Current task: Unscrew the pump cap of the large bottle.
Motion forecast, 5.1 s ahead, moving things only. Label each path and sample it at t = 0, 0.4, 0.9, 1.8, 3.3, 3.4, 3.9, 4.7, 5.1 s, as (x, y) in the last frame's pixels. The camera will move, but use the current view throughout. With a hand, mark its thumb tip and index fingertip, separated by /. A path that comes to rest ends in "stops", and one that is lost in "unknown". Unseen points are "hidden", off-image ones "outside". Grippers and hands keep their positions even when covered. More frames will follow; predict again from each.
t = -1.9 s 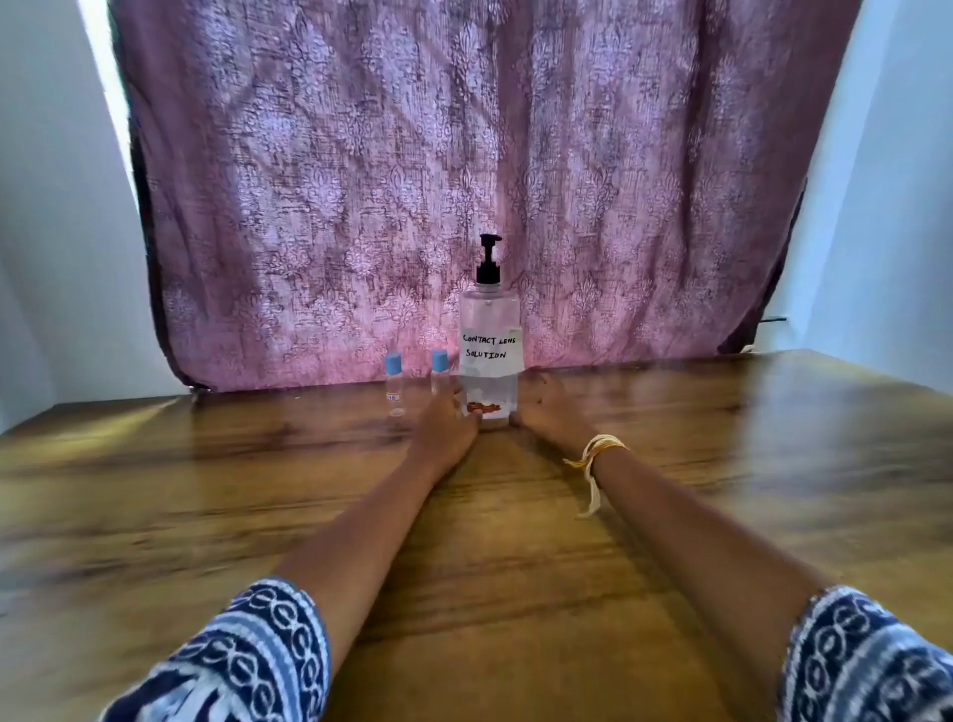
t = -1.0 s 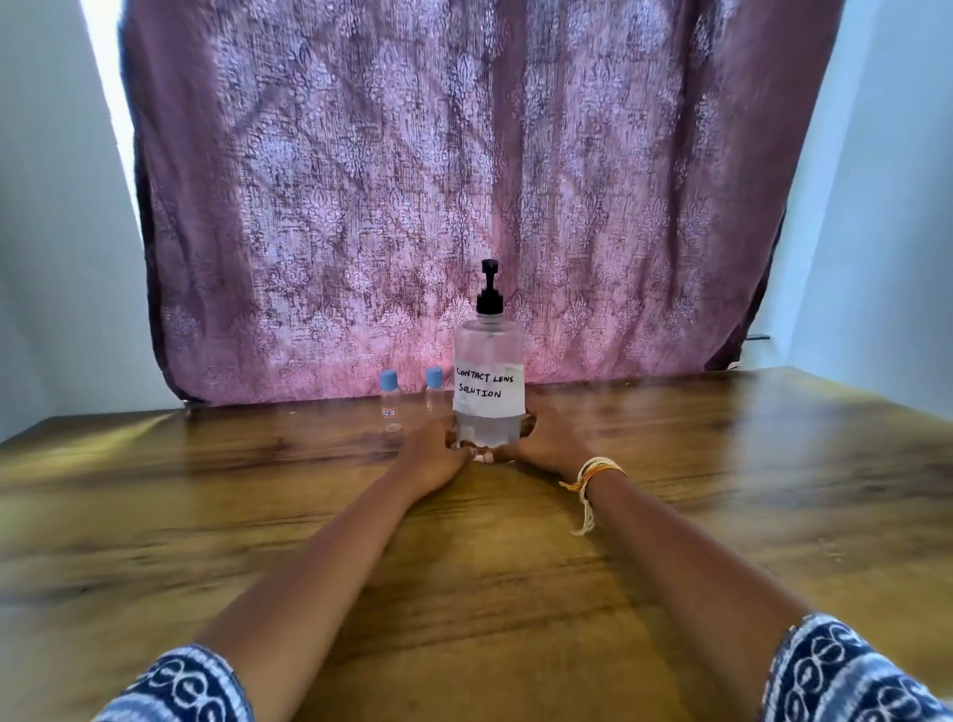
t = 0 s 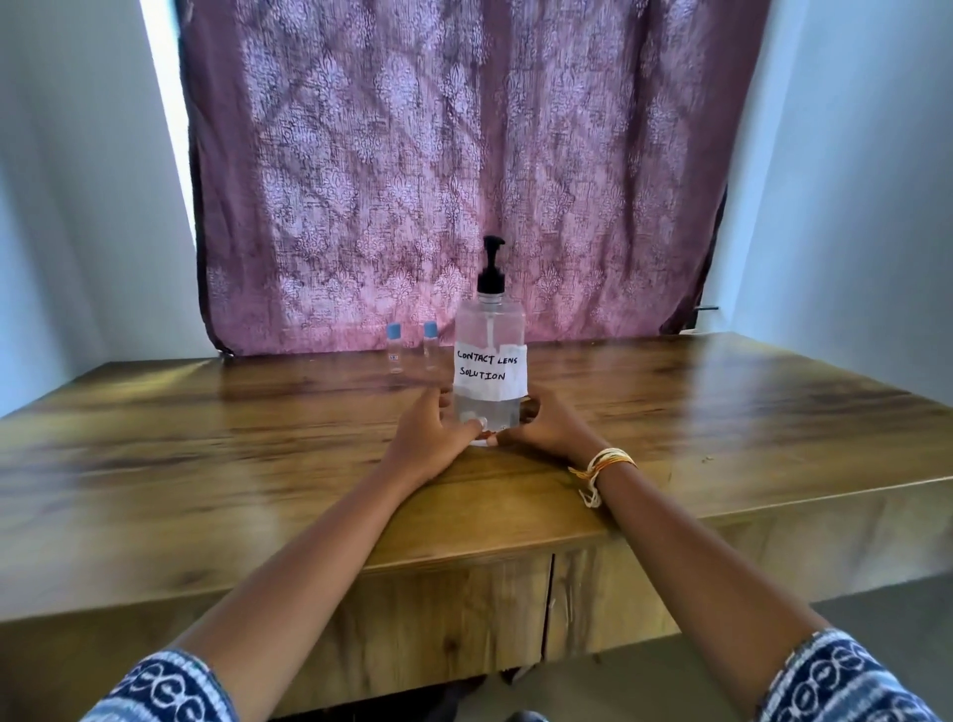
large clear labeled bottle: (488, 369) (415, 381) (390, 386) stops
black pump cap with tube: (491, 269) (412, 272) (384, 274) stops
left hand: (479, 416)/(462, 386) (422, 302)/(403, 290) (411, 312)/(402, 309) stops
right hand: (485, 446)/(497, 397) (414, 460)/(427, 402) (428, 298)/(426, 298) (374, 298)/(376, 279) (369, 296)/(375, 255) (362, 295)/(381, 259) (377, 292)/(375, 262) (378, 290)/(385, 263) (377, 285)/(385, 260)

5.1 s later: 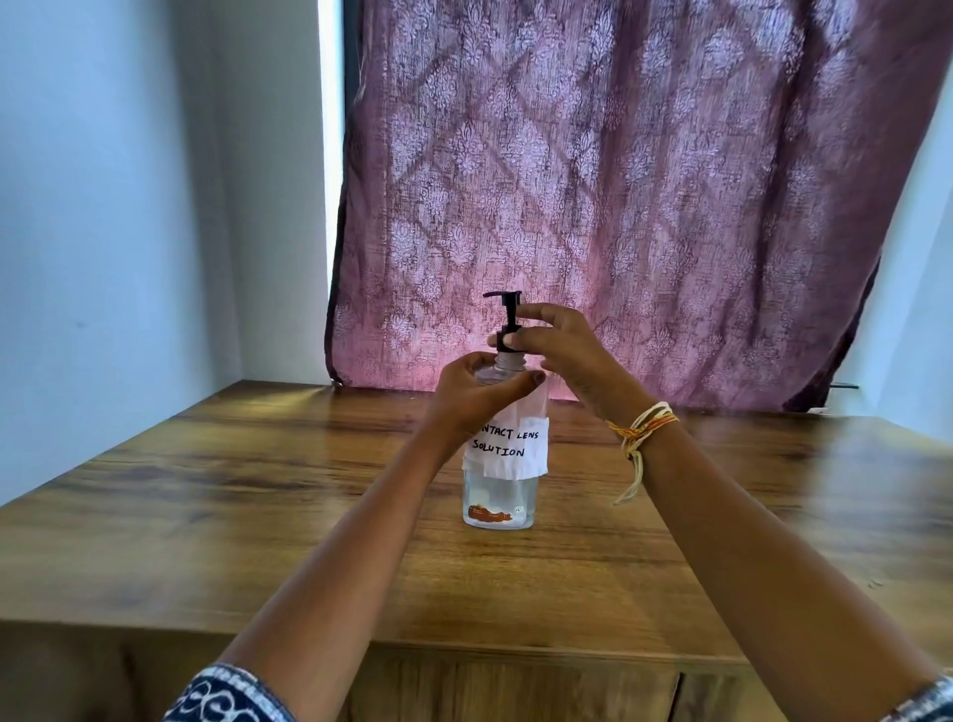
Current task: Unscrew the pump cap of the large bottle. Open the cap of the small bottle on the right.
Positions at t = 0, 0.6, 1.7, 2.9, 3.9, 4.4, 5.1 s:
large clear labeled bottle: (503, 444) (503, 444) (504, 444) (503, 443) (560, 444) (634, 448) (636, 449)
black pump cap with tube: (511, 326) (511, 322) (578, 227) (672, 316) (715, 465) (802, 502) (799, 511)
left hand: (537, 378)/(520, 373) (537, 375)/(517, 371) (537, 381)/(517, 375) (540, 374)/(514, 368) (569, 514)/(544, 452) (645, 526)/(614, 462) (615, 540)/(595, 473)
right hand: (507, 343)/(513, 318) (499, 340)/(515, 317) (569, 230)/(562, 218) (658, 316)/(662, 317) (714, 457)/(714, 461) (782, 500)/(791, 499) (614, 512)/(624, 470)

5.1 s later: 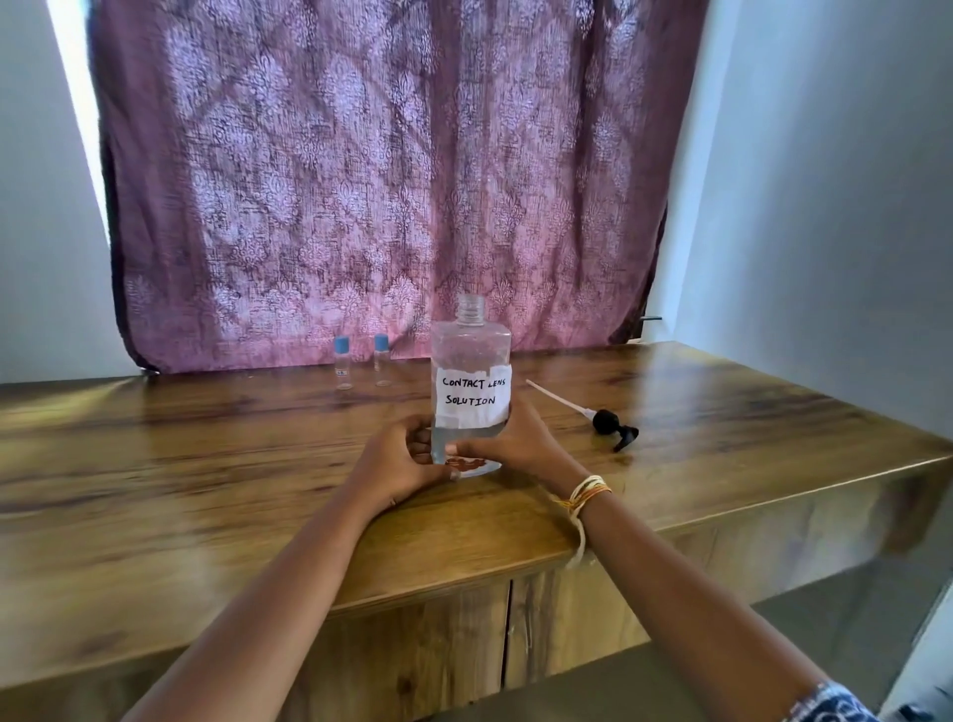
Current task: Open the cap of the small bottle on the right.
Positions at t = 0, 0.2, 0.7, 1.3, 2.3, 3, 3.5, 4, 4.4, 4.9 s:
large clear labeled bottle: (469, 392) (487, 389) (530, 380) stops
small clear bottle: (343, 366) (343, 366) (343, 366) (343, 366) (348, 364) (337, 390) (342, 438) (336, 439) (334, 437) (330, 434)
small clear bottle: (381, 363) (381, 363) (381, 363) (381, 363) (372, 360) (387, 385) (403, 426) (400, 435) (400, 437) (415, 433)
small blue cap: (381, 342) (381, 342) (381, 342) (381, 342) (370, 341) (386, 365) (404, 398) (400, 404) (399, 403) (413, 400)
left hand: (457, 479)/(439, 421) (460, 473)/(448, 424) (458, 471)/(457, 454) (404, 451)/(405, 441) (351, 376)/(342, 366) (348, 405)/(333, 395) (358, 455)/(340, 438) (355, 456)/(324, 414) (386, 427)/(381, 406) (422, 432)/(409, 417)
right hand: (451, 454)/(460, 413) (474, 448)/(481, 405) (508, 449)/(534, 408) (436, 477)/(437, 456) (370, 374)/(381, 363) (378, 404)/(386, 390) (389, 449)/(407, 424) (382, 462)/(404, 428) (396, 413)/(407, 391) (414, 403)/(413, 390)

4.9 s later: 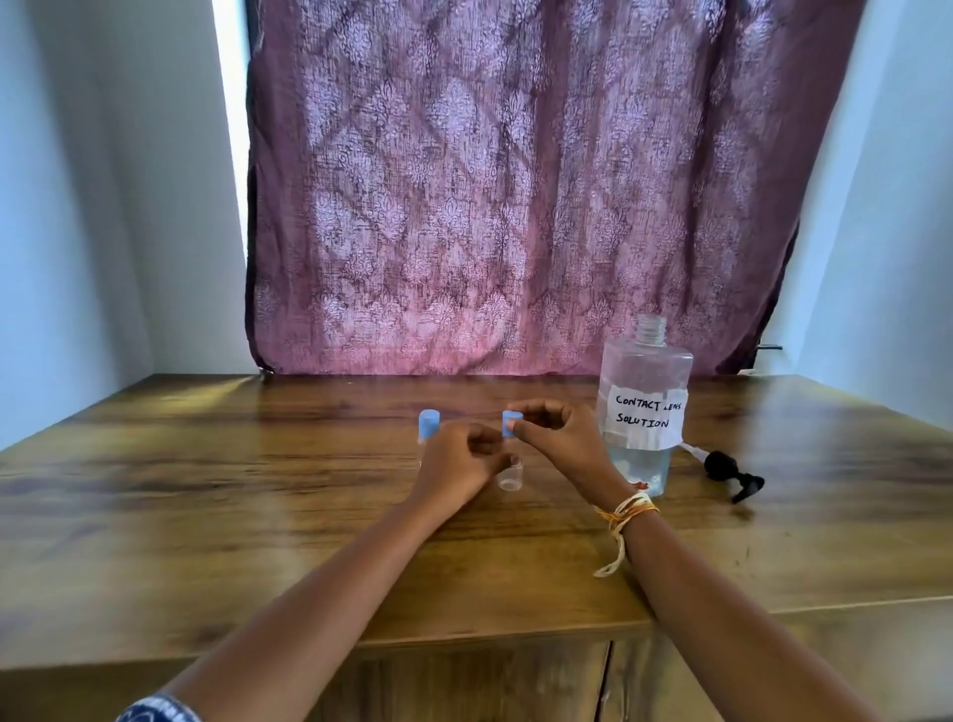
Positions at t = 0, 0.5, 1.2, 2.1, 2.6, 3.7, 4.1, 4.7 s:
left hand: (516, 458)/(502, 439) (521, 472)/(515, 463) (517, 468)/(516, 457) (520, 472)/(514, 460) (520, 472)/(514, 460) (523, 479)/(515, 459) (522, 486)/(513, 447) (518, 489)/(505, 446)
right hand: (510, 426)/(509, 412) (487, 449)/(499, 426) (491, 445)/(489, 416) (490, 441)/(507, 398) (496, 439)/(508, 410) (514, 420)/(524, 408) (500, 436)/(506, 417) (521, 457)/(535, 435)

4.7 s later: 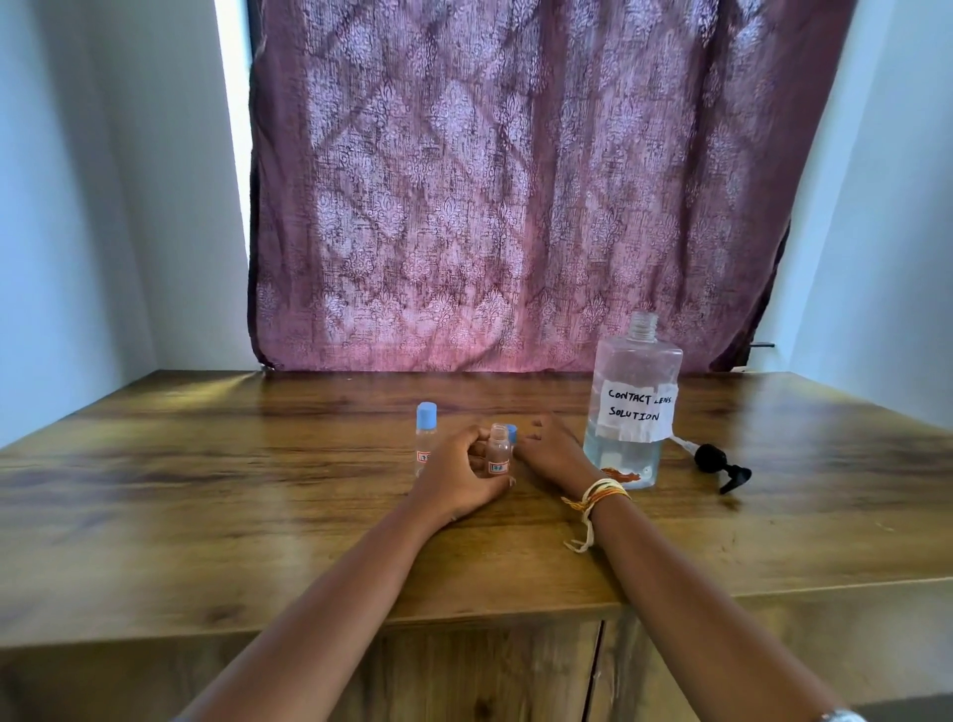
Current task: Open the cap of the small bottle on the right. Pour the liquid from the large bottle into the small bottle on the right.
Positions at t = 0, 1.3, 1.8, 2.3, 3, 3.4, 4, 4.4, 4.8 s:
large clear labeled bottle: (633, 405) (632, 408) (636, 416) (614, 406) (587, 412) (580, 409) stops
left hand: (514, 481)/(502, 440) (507, 495)/(501, 454) (512, 494)/(505, 453) (518, 475)/(507, 449) (501, 449)/(501, 423) (506, 442)/(507, 426) stops
right hand: (517, 450)/(531, 430) (621, 370)/(648, 348) (614, 371)/(625, 362) (566, 405)/(598, 353) (538, 432)/(550, 382) (535, 427)/(543, 382) (534, 420)/(540, 382) stops

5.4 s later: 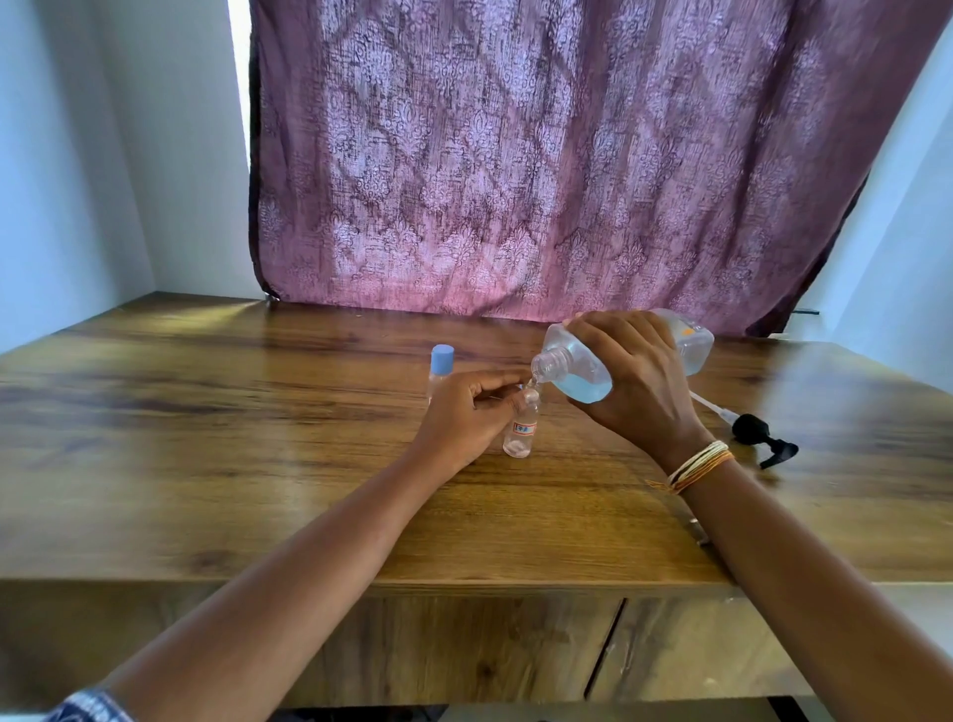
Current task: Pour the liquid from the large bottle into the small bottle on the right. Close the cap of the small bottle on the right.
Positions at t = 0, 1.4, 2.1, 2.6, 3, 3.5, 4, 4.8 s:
left hand: (530, 396)/(528, 374) (531, 397)/(523, 374) (528, 395)/(522, 373) (524, 397)/(526, 375) (526, 402)/(529, 377) (534, 414)/(532, 389) (526, 445)/(522, 411) (519, 433)/(517, 404)
right hand: (564, 364)/(574, 329) (564, 364)/(577, 329) (565, 364)/(577, 328) (560, 380)/(579, 323) (585, 331)/(617, 284) (606, 309)/(602, 286) (592, 422)/(608, 366) (555, 405)/(526, 380)

